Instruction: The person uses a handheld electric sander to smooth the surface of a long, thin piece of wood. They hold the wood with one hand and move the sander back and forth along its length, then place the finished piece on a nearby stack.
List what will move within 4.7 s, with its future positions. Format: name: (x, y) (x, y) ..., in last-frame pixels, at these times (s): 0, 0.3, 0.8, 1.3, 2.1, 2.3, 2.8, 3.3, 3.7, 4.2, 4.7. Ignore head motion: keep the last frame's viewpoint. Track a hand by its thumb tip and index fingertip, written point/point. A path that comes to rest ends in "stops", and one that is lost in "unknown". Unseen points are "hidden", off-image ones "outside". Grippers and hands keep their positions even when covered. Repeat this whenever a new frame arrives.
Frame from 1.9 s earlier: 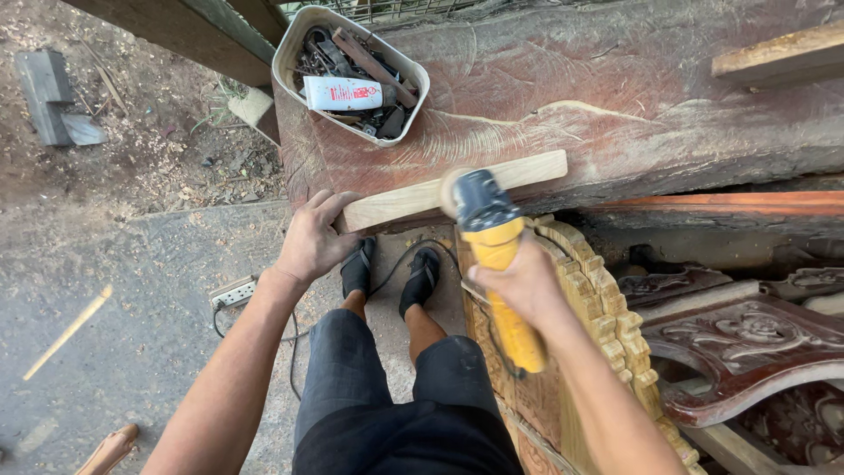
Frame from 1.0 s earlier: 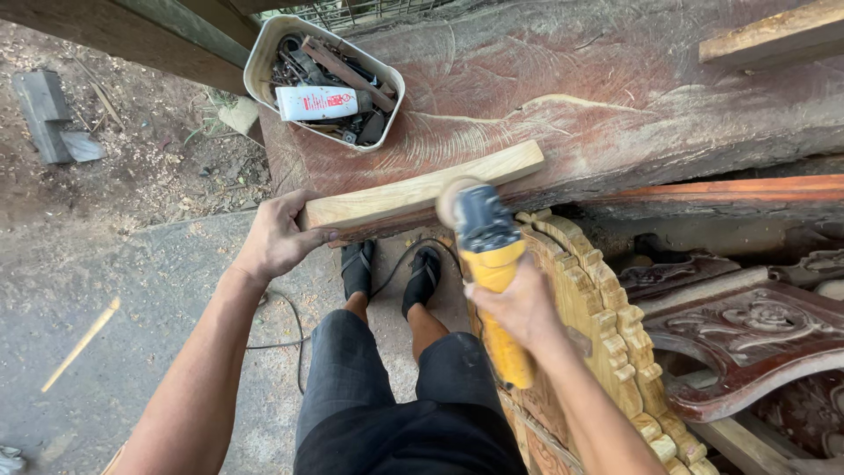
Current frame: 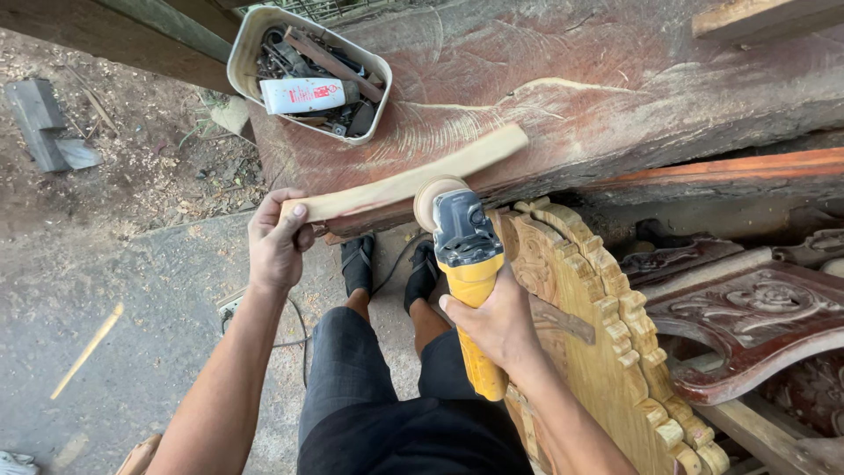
yellow electric sander: (472, 280) (457, 263) (584, 226) (545, 283) (559, 228) (511, 234) (540, 226) (518, 218) (578, 194) (503, 210) (500, 234)
curved pale wood strip: (406, 183) (400, 179) (405, 178) (416, 174) (424, 168) stops
left hand: (300, 207)/(300, 198) (300, 201)/(301, 192) (332, 214)/(291, 172) (371, 208)/(362, 174) (385, 200)/(362, 177) stops
right hand: (446, 299)/(467, 262) (431, 277)/(449, 237) (554, 226)/(570, 201) (515, 293)/(532, 267) (532, 233)/(546, 209) (484, 249)/(497, 226) (514, 238)/(525, 211) (494, 232)/(503, 211) (553, 202)/(561, 185) (478, 226)/(491, 195) (476, 243)/(490, 216)

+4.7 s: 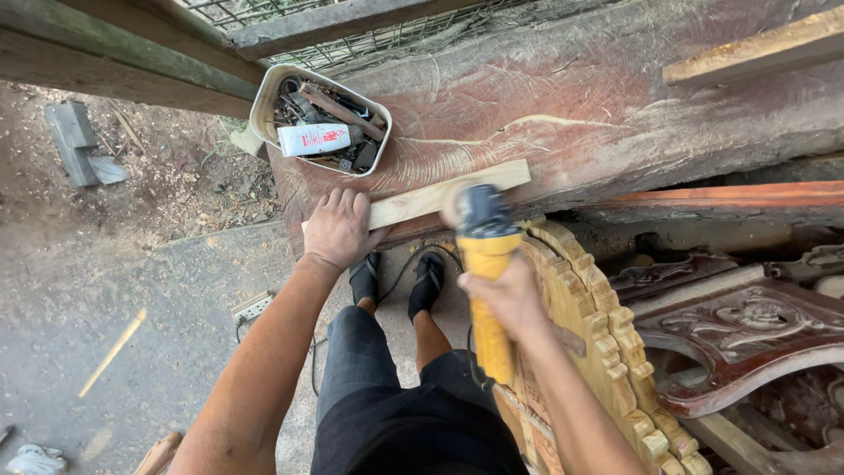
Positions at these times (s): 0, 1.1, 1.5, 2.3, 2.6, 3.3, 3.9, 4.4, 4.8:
yellow electric sander: (488, 268) (513, 257) (500, 262) (462, 276) (554, 244) (557, 242) (499, 274) (536, 305) (442, 320)
curved pale wood strip: (419, 202) (415, 204) (417, 203) (411, 202) (411, 203) (413, 202) (422, 195) (408, 227) (384, 236)
left hand: (383, 232)/(362, 210) (380, 230)/(357, 208) (379, 231)/(359, 206) (378, 230)/(354, 210) (377, 230)/(354, 208) (377, 230)/(354, 206) (372, 228)/(353, 208) (358, 244)/(357, 219) (332, 251)/(338, 231)
right hand: (466, 277)/(479, 251) (493, 263)/(502, 242) (478, 273)/(485, 250) (446, 290)/(470, 260) (522, 252)/(532, 234) (529, 246)/(541, 228) (474, 284)/(494, 261) (512, 316)/(530, 286) (423, 338)/(444, 302)

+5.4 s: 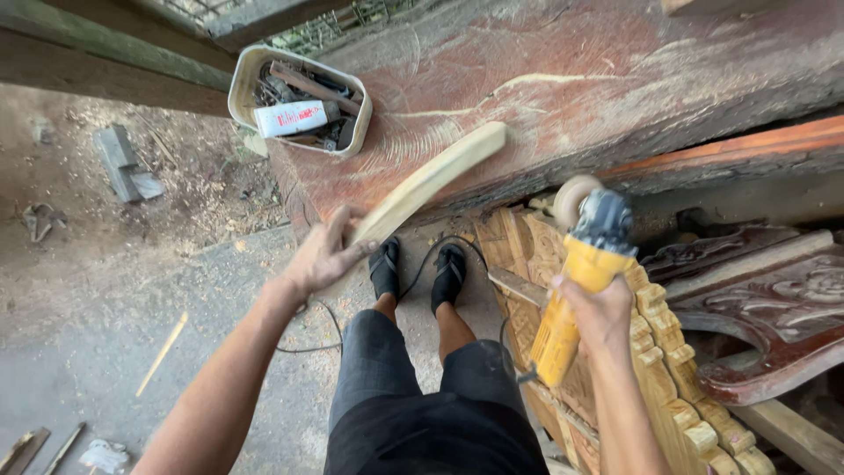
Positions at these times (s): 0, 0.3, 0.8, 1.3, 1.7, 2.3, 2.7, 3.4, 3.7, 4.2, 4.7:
yellow electric sander: (587, 272) (528, 293) (477, 256) (484, 264) (523, 227) (656, 443) outside (775, 434) (764, 410) (749, 419) (793, 441)
curved pale wood strip: (411, 194) (404, 201) (402, 206) (375, 214) (374, 221) (417, 216) outside outside outside outside outside
left hand: (372, 248)/(365, 221) (374, 251)/(371, 231) (355, 268)/(350, 229) (341, 255)/(350, 245) (334, 256)/(354, 256) (354, 278)/(388, 274) (574, 326)/(588, 280) outside (841, 211)/outside outside outside
right hand: (559, 280)/(573, 263) (502, 310)/(521, 280) (452, 271)/(466, 239) (459, 284)/(475, 248) (495, 237)/(508, 215) (617, 434)/(644, 423) outside (765, 422)/(768, 413) (757, 402)/(760, 390) (743, 405)/(752, 395) (786, 428)/(801, 422)

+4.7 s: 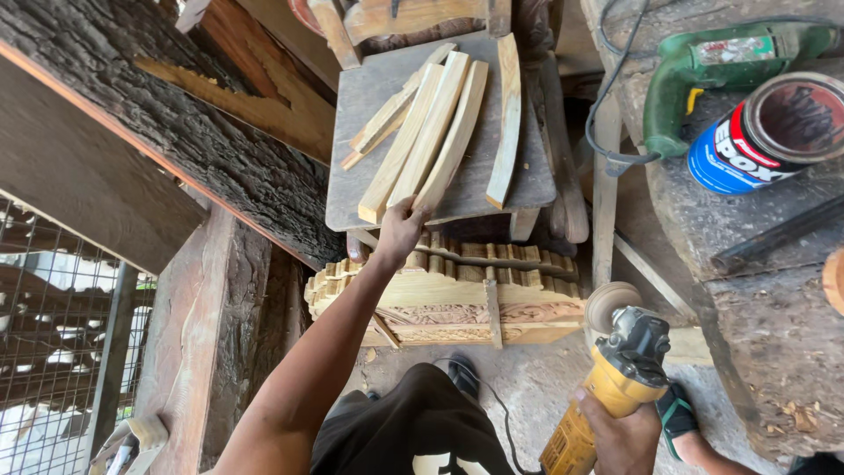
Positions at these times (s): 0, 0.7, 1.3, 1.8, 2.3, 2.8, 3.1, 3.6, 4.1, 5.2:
yellow electric sander: (615, 388) (606, 376) (601, 377) (612, 383) (608, 408) (620, 412) (556, 443) (374, 440) (387, 414) (471, 404)
curved pale wood strip: (455, 139) (475, 146) (469, 143) (477, 147) (459, 168) (431, 163) (258, 433) (322, 458) (315, 454) (279, 473)
left hand: (429, 207)/(428, 201) (441, 221)/(440, 212) (424, 216)/(433, 215) (409, 205)/(398, 197) (442, 190)/(451, 190) (399, 205)/(384, 171) (299, 420)/(279, 408) (358, 434)/(342, 421) (357, 433)/(346, 426) (342, 448)/(327, 433)
right hand: (580, 394)/(605, 363) (573, 384)/(592, 360) (569, 385)/(588, 361) (577, 392)/(597, 366) (574, 420)/(593, 390) (587, 426)/(603, 393) (540, 471)/(537, 416) (368, 461)/(369, 430) (381, 434)/(387, 407) (456, 427)/(461, 389)

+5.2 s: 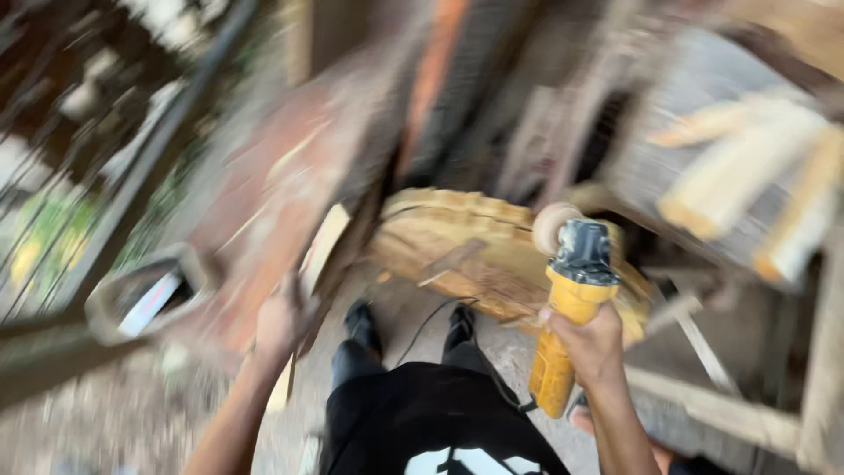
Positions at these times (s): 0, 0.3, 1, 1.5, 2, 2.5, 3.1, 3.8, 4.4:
yellow electric sander: (574, 303) (654, 316) (687, 320) (719, 311) (524, 359) (362, 305) (344, 295) (362, 297) (411, 224)
curved pale wood strip: (301, 297) (587, 179) (816, 85) (816, 85) hidden hidden hidden hidden hidden
curved wood strip with bluish-white patch: (807, 211) (807, 211) outside outside (213, 355) (164, 293) (179, 267) (189, 279) (197, 277)
left hand: (321, 295)/(300, 274) (506, 201)/(489, 184) (671, 166)/(660, 134) (585, 147)/(586, 116) (294, 347)/(305, 326) (279, 320)/(262, 298) (268, 323)/(261, 301) (257, 335)/(242, 306) (262, 333)/(248, 307)
right hand: (546, 317)/(560, 288) (625, 322)/(639, 299) (661, 317)/(667, 310) (684, 311)/(716, 289) (493, 381)/(500, 357) (348, 326)/(354, 301) (336, 318)/(340, 284) (351, 322)/(353, 292) (402, 242)/(405, 224)

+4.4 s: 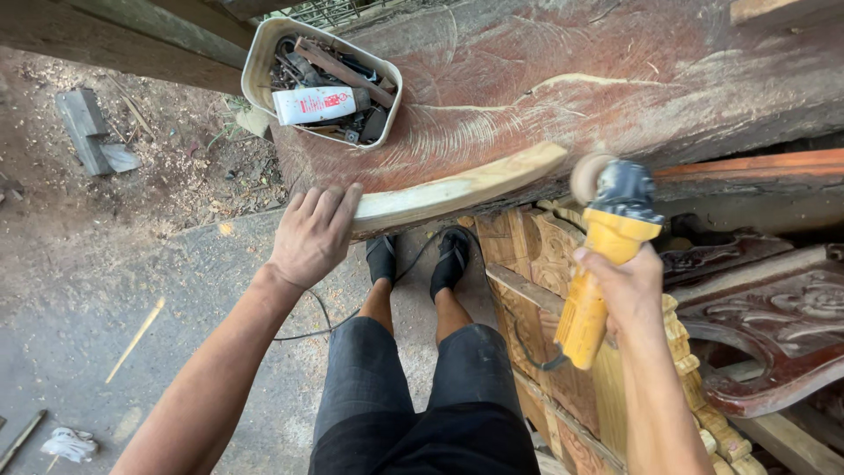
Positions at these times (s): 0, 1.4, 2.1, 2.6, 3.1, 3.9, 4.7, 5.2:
yellow electric sander: (608, 248) (463, 261) (494, 261) (614, 214) (588, 236) (569, 226) (547, 236) (530, 261)
curved wood strip with bluish-white patch: (446, 194) (447, 184) (445, 186) (458, 179) (451, 182) stops
left hand: (346, 225)/(354, 189) (368, 228)/(363, 189) (367, 224)/(366, 190) (365, 223)/(368, 189) (368, 221)/(367, 186) (381, 222)/(367, 191) (365, 225)/(365, 189) (383, 227)/(365, 189)
right hand: (581, 258)/(596, 238) (443, 280)/(464, 239) (472, 277)/(482, 248) (586, 218)/(596, 200) (559, 244)/(569, 221) (534, 239)/(545, 212) (517, 250)/(530, 224) (502, 277)/(513, 247)

